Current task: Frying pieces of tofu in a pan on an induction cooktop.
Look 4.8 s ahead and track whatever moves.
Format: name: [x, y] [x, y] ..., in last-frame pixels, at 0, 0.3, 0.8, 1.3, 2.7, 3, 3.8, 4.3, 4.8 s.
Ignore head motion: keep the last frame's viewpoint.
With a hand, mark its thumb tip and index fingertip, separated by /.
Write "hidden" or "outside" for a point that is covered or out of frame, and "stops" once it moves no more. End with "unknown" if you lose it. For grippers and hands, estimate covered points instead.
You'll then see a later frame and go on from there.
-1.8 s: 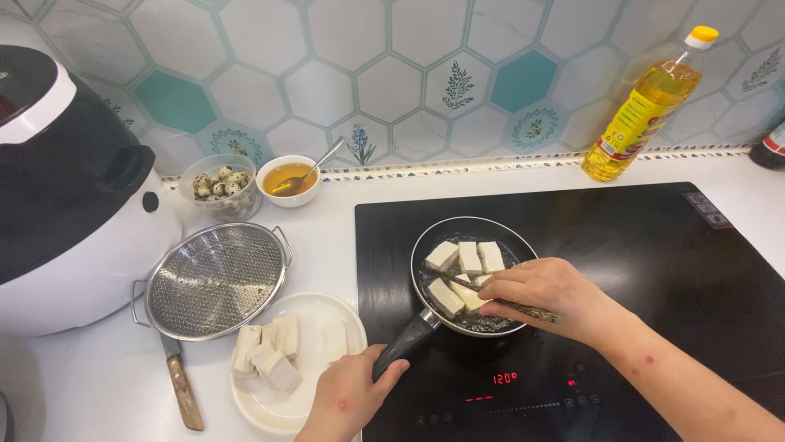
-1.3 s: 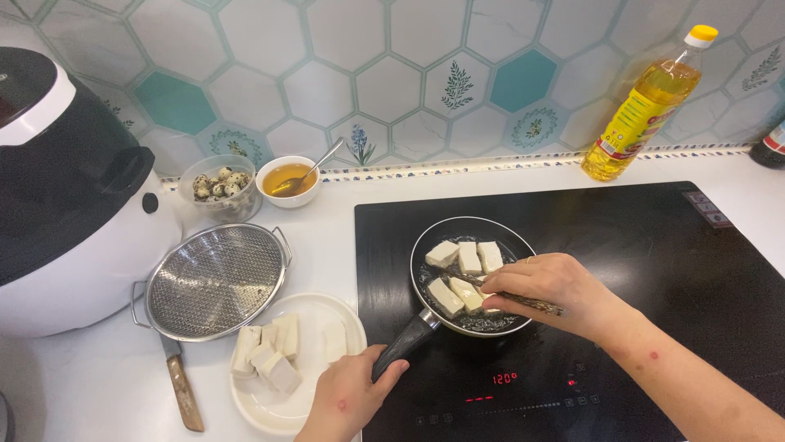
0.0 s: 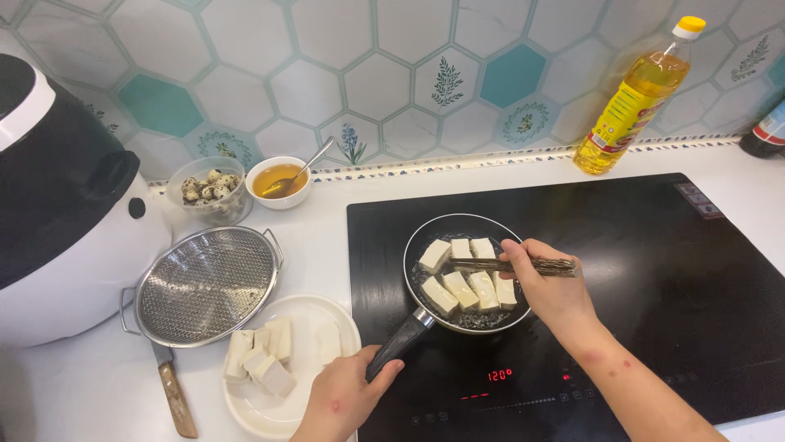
wooden chopsticks: [513, 265] [514, 266] [518, 267] [510, 261] [512, 264] [516, 254] [483, 300] [474, 301] [502, 287]
left hand: [398, 366]/[385, 363] [398, 365]/[384, 365] [398, 365]/[383, 370] [396, 365]/[379, 372] stops
right hand: [506, 244]/[502, 261] [513, 245]/[505, 263] [522, 246]/[511, 264] [512, 242]/[503, 256] [508, 247]/[504, 259] [513, 247]/[507, 248] [471, 298]/[468, 278] [457, 302]/[453, 284] [503, 279]/[496, 281]

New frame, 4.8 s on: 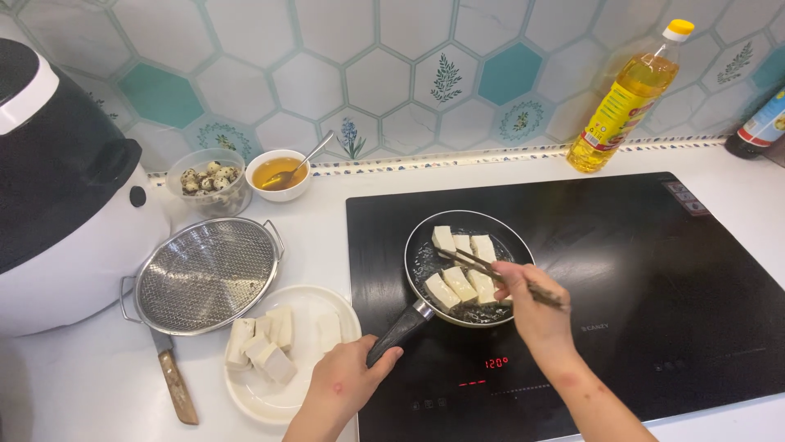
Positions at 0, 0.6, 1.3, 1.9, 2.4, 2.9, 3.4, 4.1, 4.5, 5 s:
wooden chopsticks: [500, 277] [536, 259] [529, 261] [534, 261] [520, 256] [514, 260] [498, 267] [550, 259] [553, 290] [551, 286]
right hand: [502, 269]/[494, 271] [569, 233]/[536, 253] [555, 237]/[525, 254] [558, 238]/[531, 252] [541, 232]/[515, 250] [520, 244]/[504, 253] [497, 262]/[487, 258] [554, 252]/[543, 246] [554, 282]/[541, 280] [561, 272]/[547, 273]

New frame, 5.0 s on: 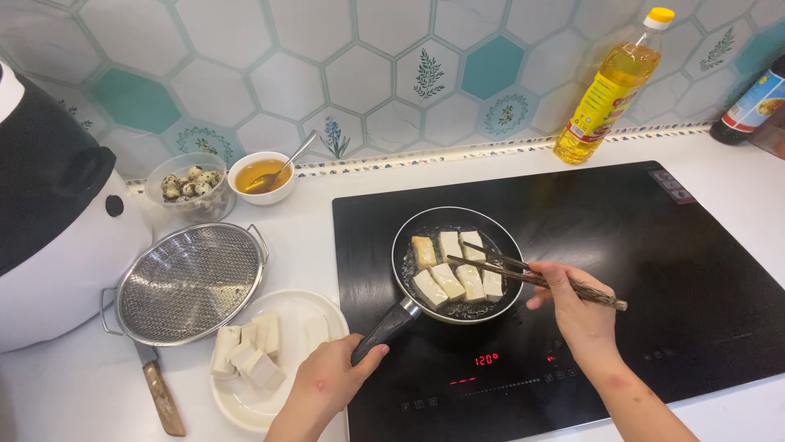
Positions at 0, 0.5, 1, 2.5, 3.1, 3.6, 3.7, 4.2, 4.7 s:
wooden chopsticks: [537, 279] [506, 297] [515, 278] [526, 252] [506, 243] [493, 255] stops
right hand: [546, 265]/[533, 266] [490, 294]/[487, 278] [509, 274]/[504, 265] [515, 256]/[509, 240] [496, 256]/[490, 243] [483, 275]/[478, 263] [483, 279]/[478, 267] [485, 276]/[478, 263] [488, 281]/[485, 270]

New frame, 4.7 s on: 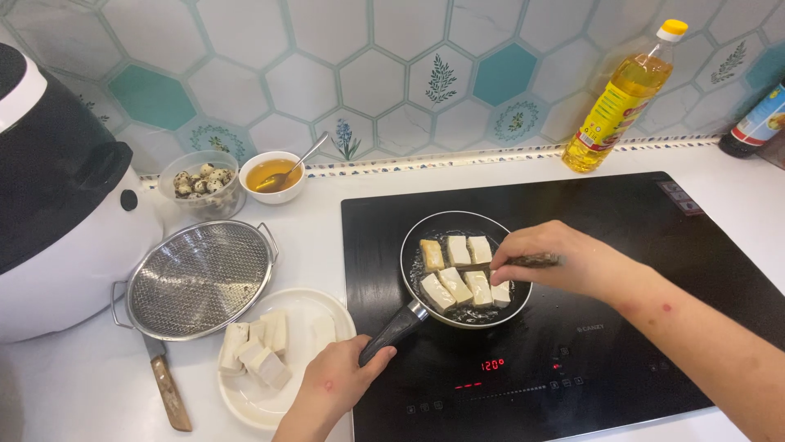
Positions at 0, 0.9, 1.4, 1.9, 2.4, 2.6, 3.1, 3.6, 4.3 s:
wooden chopsticks: [508, 263] [516, 275] [489, 239] [488, 235] [489, 234] [490, 235] [494, 233] [496, 231] [493, 245]
right hand: [498, 284]/[495, 273] [507, 286]/[504, 278] [473, 242]/[475, 238] [468, 240]/[474, 236] [471, 238]/[475, 235] [472, 239]/[476, 234] [475, 236]/[476, 235] [477, 235]/[481, 232] [476, 252]/[476, 248]

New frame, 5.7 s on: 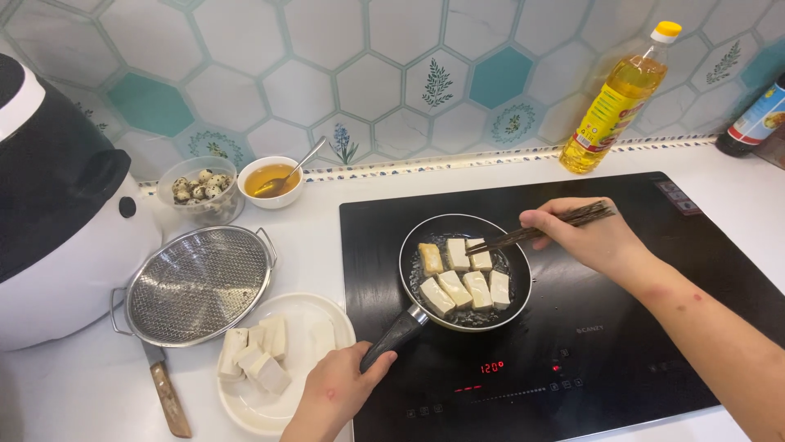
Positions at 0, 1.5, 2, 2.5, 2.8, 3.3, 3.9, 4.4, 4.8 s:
wooden chopsticks: [540, 228] [559, 243] [587, 254] [588, 256] [554, 249] [520, 247] [524, 262] stops
right hand: [528, 220]/[526, 227] [552, 238]/[548, 238] [577, 247]/[571, 249] [588, 246]/[579, 247] [549, 248]/[543, 243] [504, 251]/[501, 245] [508, 272]/[506, 261] [508, 282]/[510, 272] [506, 279]/[504, 268]

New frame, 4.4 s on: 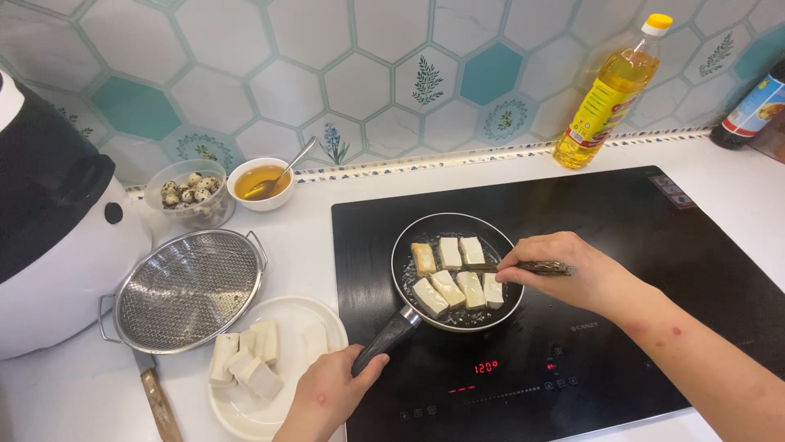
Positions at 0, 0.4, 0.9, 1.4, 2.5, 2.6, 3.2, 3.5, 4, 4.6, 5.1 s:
wooden chopsticks: [515, 268] [513, 264] [576, 268] [580, 286] [582, 262] [571, 260] [565, 281] [579, 266] [571, 296] [580, 293] [551, 313]
right hand: [501, 281]/[502, 270] [498, 278]/[496, 267] [563, 271]/[556, 267] [562, 290]/[557, 281] [570, 256]/[564, 254] [563, 256]/[558, 253] [550, 278]/[550, 276] [574, 261]/[565, 257] [558, 299]/[551, 291] [568, 287]/[564, 291] [543, 312]/[533, 300]

